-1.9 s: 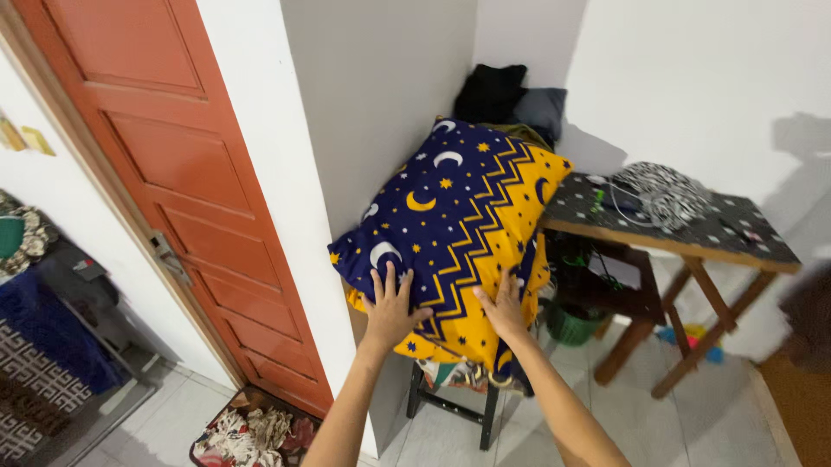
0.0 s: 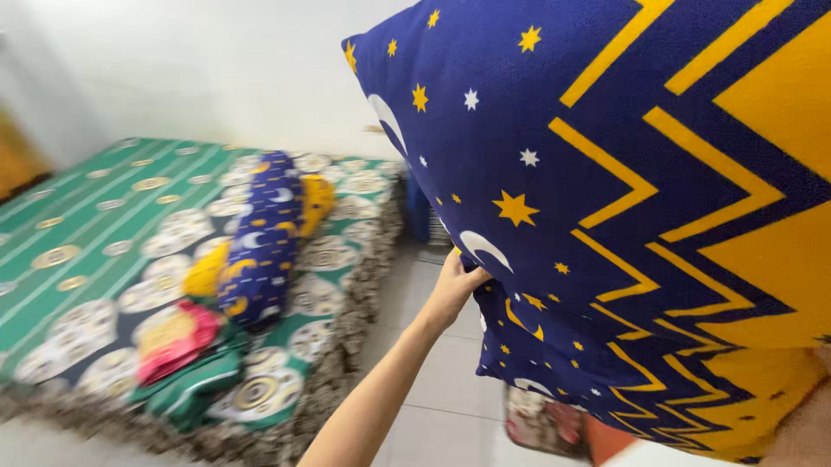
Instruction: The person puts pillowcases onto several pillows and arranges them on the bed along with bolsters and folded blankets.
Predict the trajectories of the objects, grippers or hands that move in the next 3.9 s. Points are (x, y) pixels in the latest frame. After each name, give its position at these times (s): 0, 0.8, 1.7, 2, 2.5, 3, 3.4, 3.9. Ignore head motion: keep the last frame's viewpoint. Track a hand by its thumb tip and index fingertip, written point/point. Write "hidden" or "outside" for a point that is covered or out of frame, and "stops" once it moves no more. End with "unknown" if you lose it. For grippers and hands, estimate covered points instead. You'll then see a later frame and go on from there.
navy and yellow zigzag pillow: (623, 221) (298, 165) (242, 218) (249, 244) stops
left hand: (496, 265)/(492, 243) (232, 225)/(232, 221) (194, 225)/(150, 229) (265, 247)/(247, 228) (266, 253)/(254, 235) (313, 203)/(294, 182) (420, 181)/(407, 149) (571, 196)/(576, 148)
right hand: (797, 302)/outside (347, 145)/(350, 127) (242, 154)/(245, 134) (263, 214)/(259, 191) (279, 199)/(284, 177) (358, 187)/(368, 155) (494, 195)/(516, 158) (679, 244)/(748, 205)

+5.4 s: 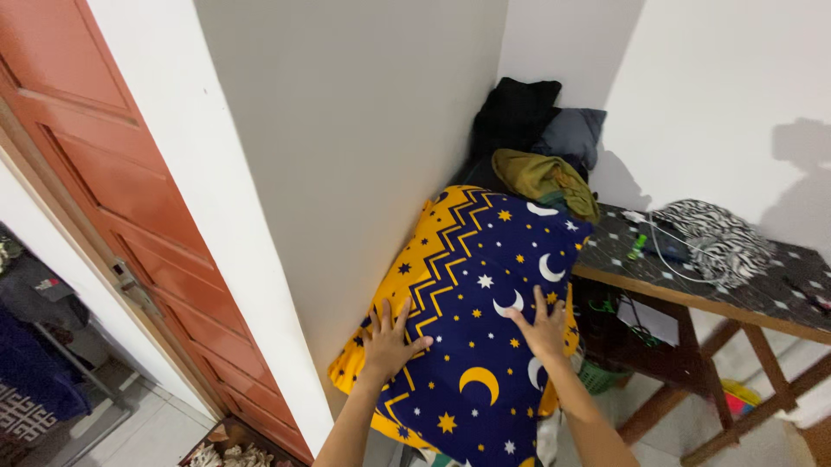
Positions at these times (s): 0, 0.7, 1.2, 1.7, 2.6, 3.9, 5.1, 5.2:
navy and yellow zigzag pillow: (467, 318) (459, 309) (475, 274) (51, 379) hidden hidden hidden hidden
left hand: (434, 342)/(407, 300) (402, 342)/(379, 310) (330, 324)/(294, 267) outside unknown
right hand: (507, 312)/(541, 285) (508, 265)/(522, 249) (548, 296)/(572, 258) (225, 380)/(241, 304) unknown

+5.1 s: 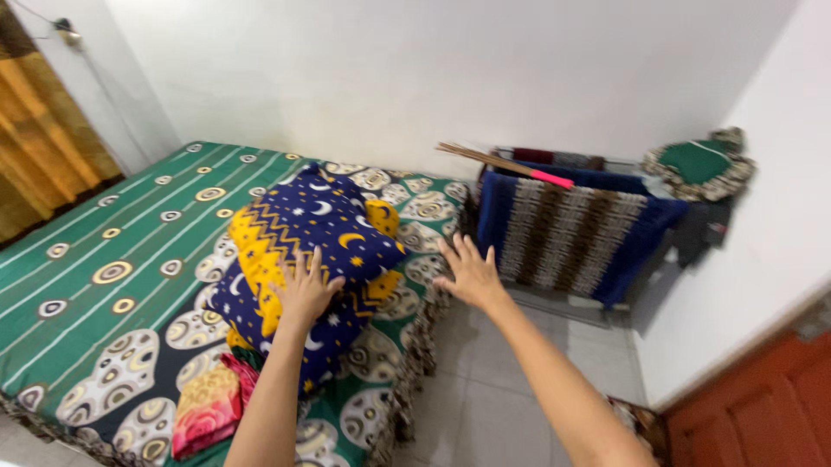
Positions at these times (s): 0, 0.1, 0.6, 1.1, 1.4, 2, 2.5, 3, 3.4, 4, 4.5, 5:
yellow moon-and-star pillow: hidden hidden hidden hidden hidden hidden hidden hidden hidden outside (506, 322) (375, 243)
left hand: (343, 281)/(317, 249) (370, 277)/(344, 240) (545, 341)/(521, 275) outside/(764, 380) outside outside outside outside outside outside/(638, 433) (388, 307)/(379, 291) (288, 255)/(277, 248)
right hand: (434, 281)/(443, 239) (463, 284)/(474, 237) (724, 376)/(776, 311) outside unknown

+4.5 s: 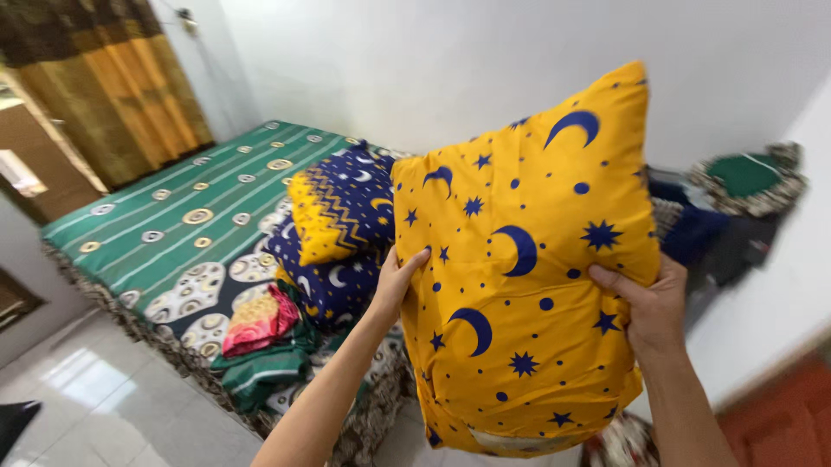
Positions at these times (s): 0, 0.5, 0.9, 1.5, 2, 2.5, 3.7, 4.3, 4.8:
yellow moon-and-star pillow: (526, 279) (417, 199) (360, 140) (347, 190) (352, 193) (361, 196) (358, 181) (373, 190) (372, 188)
left hand: (424, 253)/(418, 243) (346, 205)/(337, 201) (305, 138)/(262, 119) (351, 201)/(330, 190) (365, 212)/(341, 198) (373, 216)/(348, 202) (359, 228)/(349, 207) (370, 228)/(360, 208) (374, 226)/(355, 203)
right hand: (592, 271)/(602, 248) (468, 170)/(469, 159) (402, 89)/(402, 82) (355, 195)/(359, 181) (365, 204)/(366, 190) (375, 209)/(376, 193) (374, 207)/(374, 192) (376, 216)/(376, 194) (380, 209)/(380, 188)

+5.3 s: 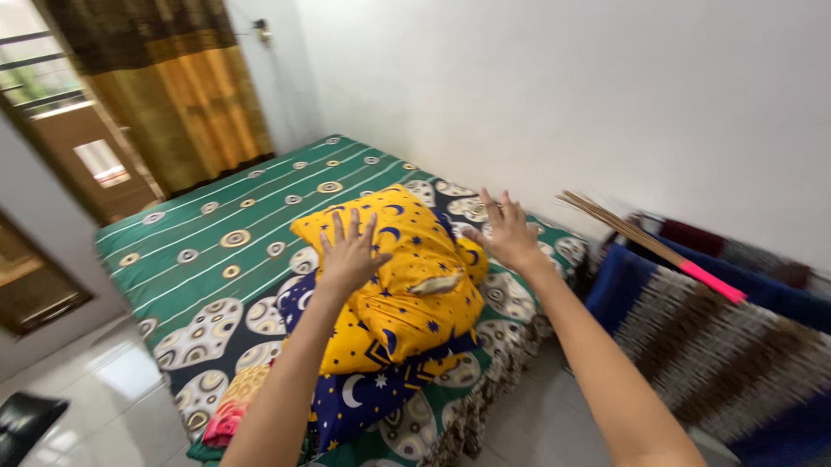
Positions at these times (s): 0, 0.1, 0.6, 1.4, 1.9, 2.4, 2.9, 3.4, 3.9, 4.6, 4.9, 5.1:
yellow moon-and-star pillowcase: hidden hidden hidden hidden hidden hidden hidden hidden outside (474, 448) (438, 380) (394, 293)
left hand: (390, 256)/(372, 214) (399, 255)/(382, 208) (511, 312)/(498, 247) outside unknown
right hand: (462, 233)/(483, 191) (489, 232)/(516, 186) (707, 365)/(776, 298) unknown

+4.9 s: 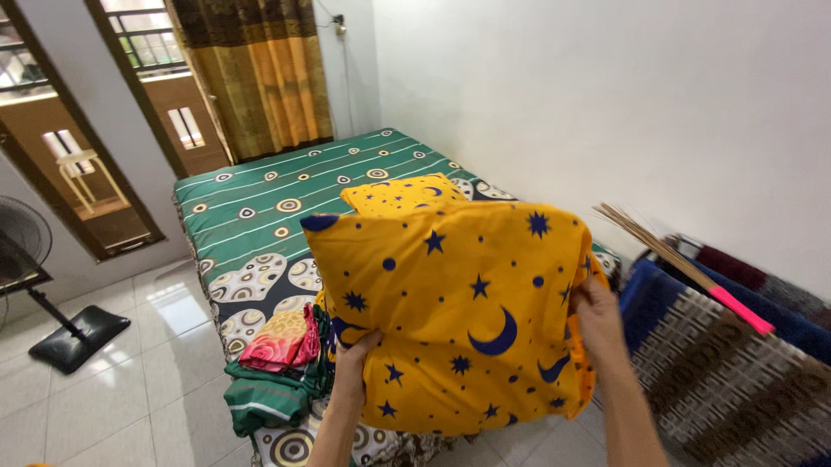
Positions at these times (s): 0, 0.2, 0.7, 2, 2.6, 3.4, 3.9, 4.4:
yellow moon-and-star pillowcase: (457, 315) (429, 235) (406, 220) (404, 221) (395, 208) (385, 216) (354, 235) (413, 251)
gray-beige cushion: hidden hidden hidden hidden hidden (424, 151) (440, 114) (429, 186)
left hand: (379, 334)/(374, 311) (373, 275)/(370, 258) (356, 235)/(351, 230) (338, 243)/(333, 239) (306, 176)/(315, 178) (212, 262)/(215, 267) (145, 282)/(156, 287) (420, 233)/(392, 209)
right hand: (570, 294)/(559, 278) (530, 230)/(521, 212) (461, 202)/(464, 200) (417, 171)/(414, 158) (403, 168)/(395, 170) (423, 130)/(422, 134) (507, 90)/(496, 86) (466, 149)/(466, 154)

